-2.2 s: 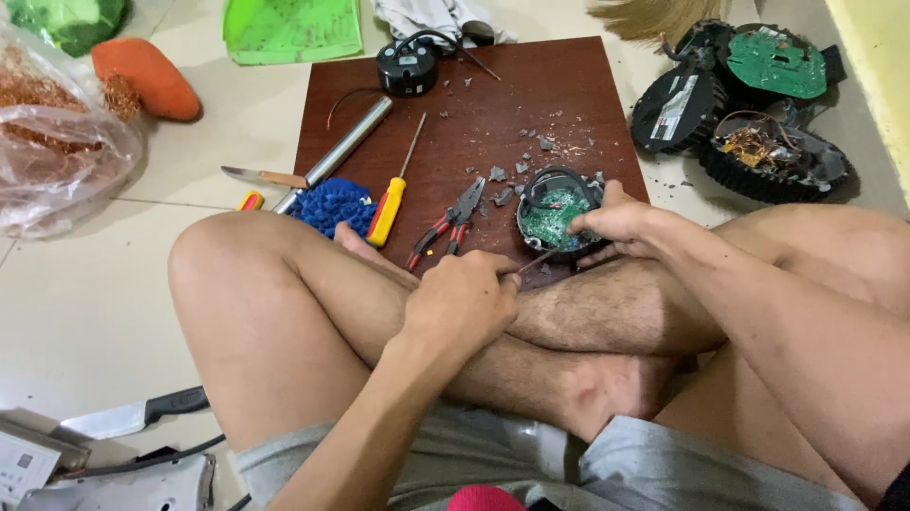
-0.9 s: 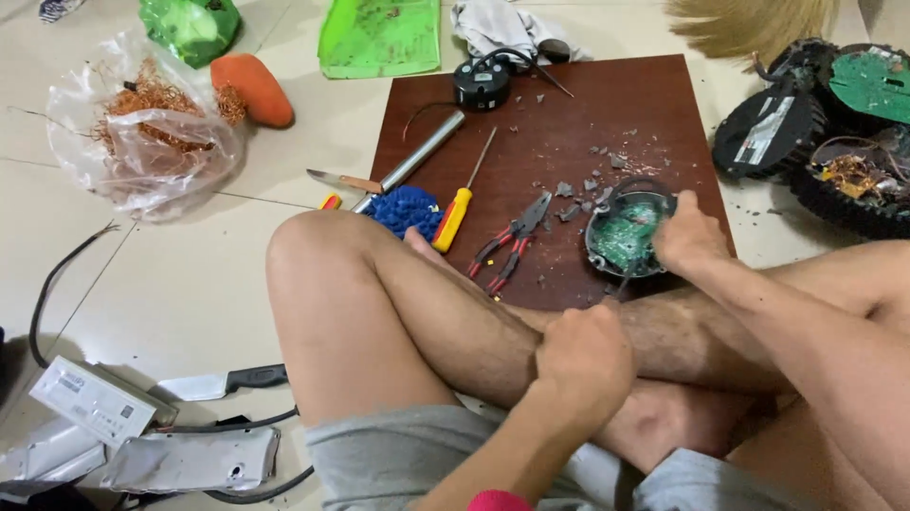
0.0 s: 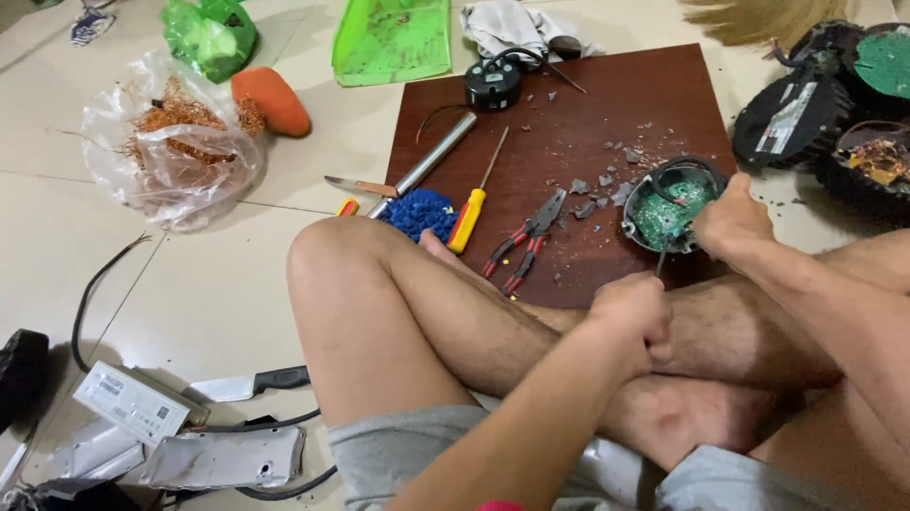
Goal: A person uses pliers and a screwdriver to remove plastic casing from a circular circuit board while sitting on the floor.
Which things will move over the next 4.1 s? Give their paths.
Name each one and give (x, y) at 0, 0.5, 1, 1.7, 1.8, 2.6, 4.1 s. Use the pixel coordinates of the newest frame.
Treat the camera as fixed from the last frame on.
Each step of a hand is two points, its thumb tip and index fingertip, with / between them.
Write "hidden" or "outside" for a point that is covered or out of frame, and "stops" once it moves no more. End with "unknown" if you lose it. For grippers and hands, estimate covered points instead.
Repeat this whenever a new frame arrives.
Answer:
round black casing with green circuit board: (673, 209) (673, 212) (670, 209) (649, 234) (647, 238) (657, 218) (642, 214)
blue-handled screwdriver: (658, 273) (658, 276) (634, 260) (609, 278) (609, 279) (593, 268) (490, 188)
left hand: (662, 301)/(667, 289) (659, 297)/(667, 288) (625, 295)/(618, 298) (610, 316)/(607, 323) (611, 318)/(610, 326) (598, 276)/(602, 268) (518, 271)/(487, 236)
right hand: (724, 215)/(733, 197) (717, 213)/(733, 199) (712, 214)/(733, 201) (673, 194)/(687, 205) (674, 198)/(688, 208) (686, 187)/(704, 192) (636, 231)/(687, 187)

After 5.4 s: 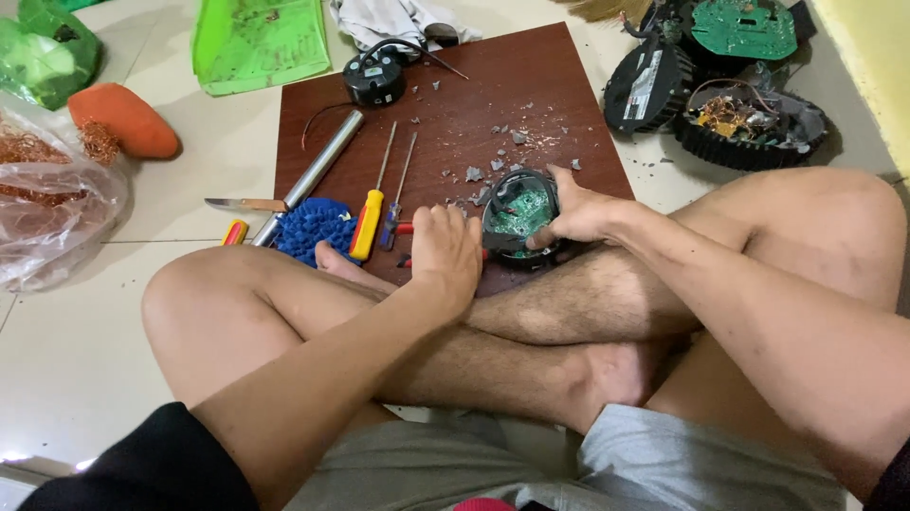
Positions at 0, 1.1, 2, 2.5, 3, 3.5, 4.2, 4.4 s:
round black casing with green circuit board: (523, 216) (536, 226) (530, 216) (528, 215) (532, 209) (528, 211) (505, 236) (505, 236)
red and black pliers: (462, 241) (492, 291) (484, 292) (484, 289) (486, 289) (476, 232) (432, 279) (437, 271)
left hand: (469, 241)/(462, 237) (524, 282)/(517, 296) (512, 289)/(513, 299) (511, 279)/(513, 291) (511, 278)/(512, 292) (478, 244)/(467, 239) (447, 265)/(442, 264) (463, 266)/(454, 262)
right hand: (527, 241)/(550, 168) (533, 234)/(572, 173) (541, 214)/(530, 205) (552, 191)/(548, 185) (550, 218)/(551, 210) (547, 232)/(545, 228) (517, 222)/(554, 204) (517, 226)/(547, 207)

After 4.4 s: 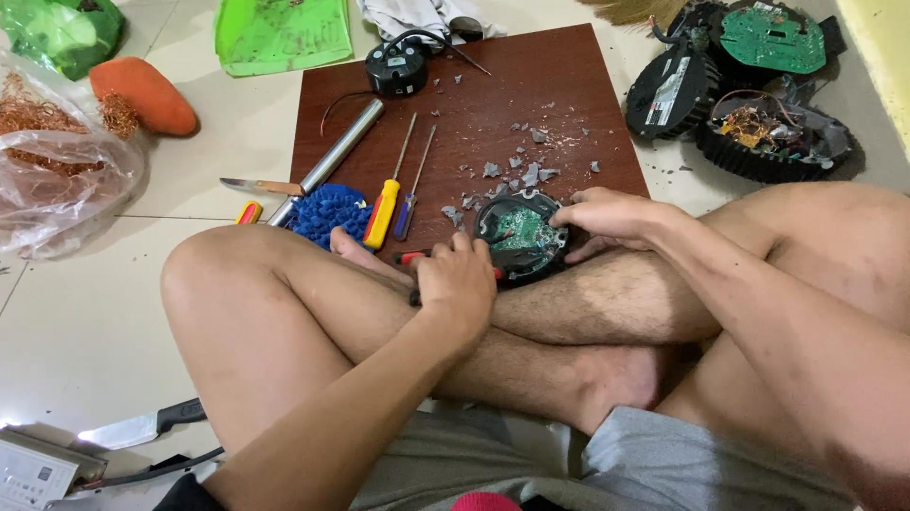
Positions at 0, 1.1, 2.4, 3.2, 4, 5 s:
round black casing with green circuit board: (520, 236) (534, 207) (532, 203) (527, 213) stops
red and black pliers: (455, 264) (490, 233) (430, 204) (477, 246) (472, 253) (472, 242)
left hand: (478, 262)/(469, 258) (497, 247)/(479, 244) (437, 222)/(422, 206) (488, 244)/(486, 237) (510, 256)/(499, 253) (468, 257)/(458, 246)
right hand: (536, 225)/(565, 209) (568, 195)/(570, 168) (575, 155)/(609, 162) (559, 214)/(565, 188) (558, 186)/(576, 187) (563, 210)/(574, 182)

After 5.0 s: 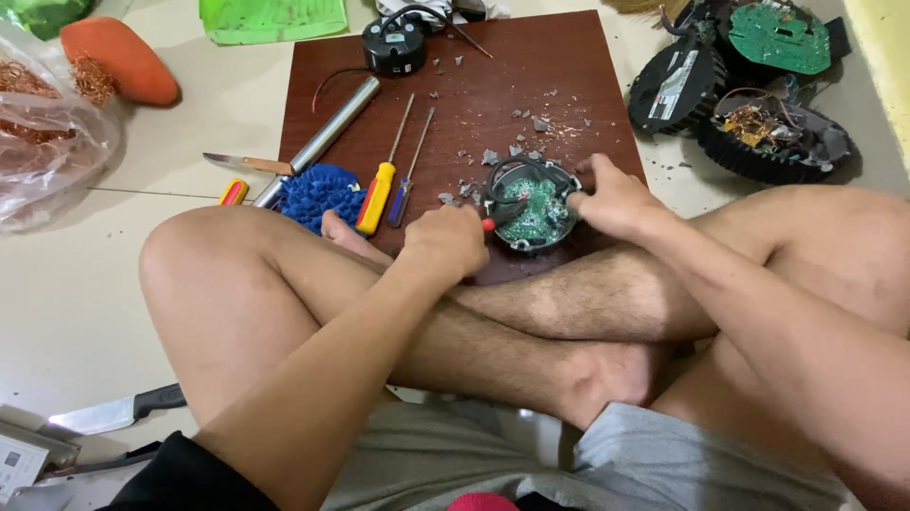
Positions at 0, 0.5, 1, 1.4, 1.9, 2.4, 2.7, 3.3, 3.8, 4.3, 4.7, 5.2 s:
round black casing with green circuit board: (532, 203) (528, 219) (526, 220) (527, 218) (525, 210) (539, 208) (556, 190) (559, 194) (556, 194) (550, 193) (559, 166) (568, 186)
red and black pliers: (476, 229) (465, 251) (465, 254) (459, 252) (470, 270) (475, 266) (530, 243) (529, 282) (562, 290) (563, 274) (512, 242) (476, 218)
left hand: (472, 244)/(461, 232) (469, 252)/(469, 236) (468, 254)/(467, 234) (469, 259)/(473, 236) (486, 282)/(483, 273) (505, 255)/(491, 246) (526, 271)/(510, 261) (553, 274)/(546, 288) (590, 267)/(581, 269) (588, 248)/(577, 253) (529, 260)/(503, 276) (478, 242)/(457, 232)
right hand: (570, 200)/(582, 171) (546, 239)/(550, 194) (536, 226)/(551, 206) (546, 220)/(557, 209) (545, 211)/(556, 208) (545, 168)/(580, 171) (569, 137)/(596, 156) (570, 143)/(593, 164) (566, 143)/(592, 157) (558, 143)/(584, 156) (586, 124)/(617, 128) (597, 169)/(611, 157)

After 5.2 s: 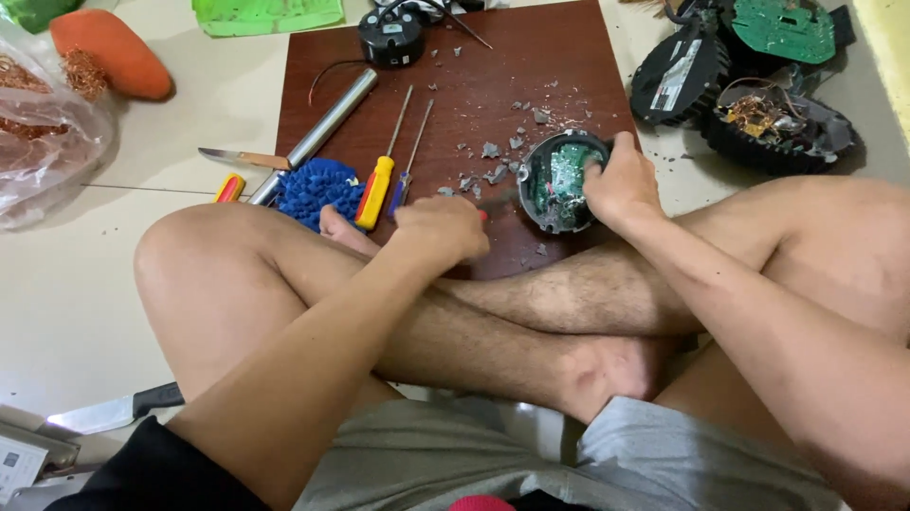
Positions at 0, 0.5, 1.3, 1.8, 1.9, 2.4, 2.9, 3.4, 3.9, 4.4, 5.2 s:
round black casing with green circuit board: (564, 180) (574, 175) (573, 181) (570, 192) (571, 195) (576, 188) (578, 189) (585, 189) (561, 199) (570, 205) (576, 199)
red and black pliers: (469, 214) (450, 211) (454, 227) stops
blue-handled screwdriver: (409, 165) (409, 165) (462, 254) (499, 257) (506, 257) (538, 265) (539, 263) (487, 247) (506, 257) (498, 262) (524, 250)
left hand: (472, 239)/(452, 228) (464, 223)/(432, 205) (461, 258)/(461, 255) (494, 264)/(504, 262) (498, 261)/(508, 260) (529, 301)/(531, 301) (538, 302)/(535, 281) (483, 282)/(489, 269) (493, 270)/(497, 273) (501, 265)/(504, 258) (523, 255)/(527, 253)
right hand: (594, 163)/(608, 151) (593, 166)/(619, 150) (605, 151)/(597, 139) (579, 171)/(587, 147) (582, 168)/(585, 148) (608, 154)/(607, 146) (614, 157)/(612, 151) (627, 164)/(628, 155) (588, 169)/(581, 159) (591, 173)/(584, 162) (596, 167)/(589, 153)

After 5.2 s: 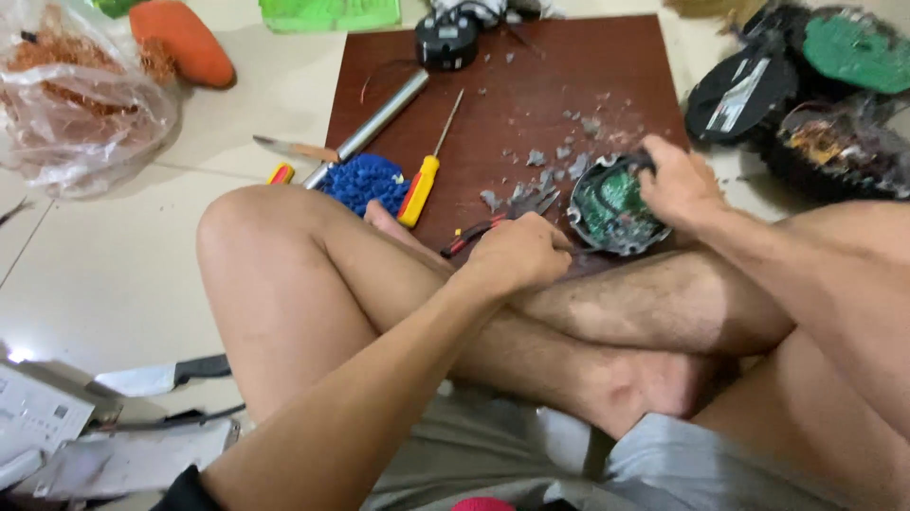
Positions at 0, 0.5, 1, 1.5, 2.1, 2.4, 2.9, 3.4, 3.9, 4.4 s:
blue-handled screwdriver: (566, 253) (579, 267) (555, 248) (573, 269) (549, 257) (565, 251) (557, 244) (529, 240) (538, 246) (530, 242)
left hand: (563, 258)/(566, 256) (577, 276)/(577, 279) (547, 252)/(556, 257) (555, 291)/(552, 291) (521, 264)/(524, 267) (536, 260)/(538, 258) (529, 257)/(532, 256) (519, 244)/(530, 244) (526, 255)/(538, 253) (518, 249)/(529, 247)
right hand: (643, 172)/(635, 158) (640, 176)/(635, 165) (623, 177)/(616, 169) (632, 182)/(623, 172) (634, 177)/(629, 170) (628, 176)/(626, 173) (637, 177)/(636, 180) stops

